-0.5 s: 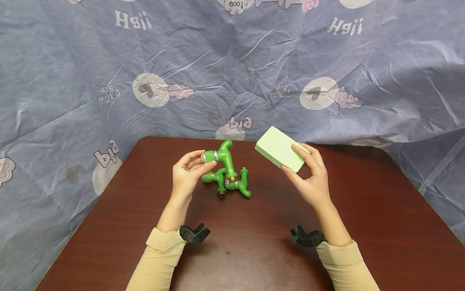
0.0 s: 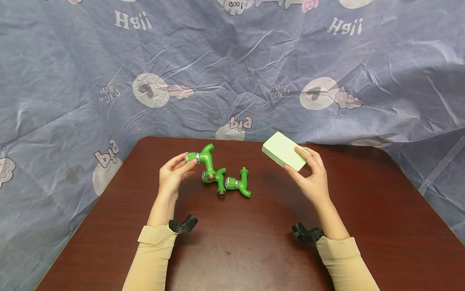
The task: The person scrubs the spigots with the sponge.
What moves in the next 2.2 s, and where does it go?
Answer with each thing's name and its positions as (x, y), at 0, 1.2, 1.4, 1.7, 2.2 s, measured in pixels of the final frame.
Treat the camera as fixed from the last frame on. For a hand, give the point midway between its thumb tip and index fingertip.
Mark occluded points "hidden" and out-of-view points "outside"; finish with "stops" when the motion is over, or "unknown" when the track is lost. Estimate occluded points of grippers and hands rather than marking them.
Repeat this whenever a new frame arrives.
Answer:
green spigot: (204, 158) (189, 172) (191, 173) (192, 175) hidden
light green sponge: (283, 151) (280, 168) (279, 171) (278, 173) hidden
left hand: (197, 158) (183, 171) stops
right hand: (296, 158) (292, 172) (291, 174) (291, 176) unknown

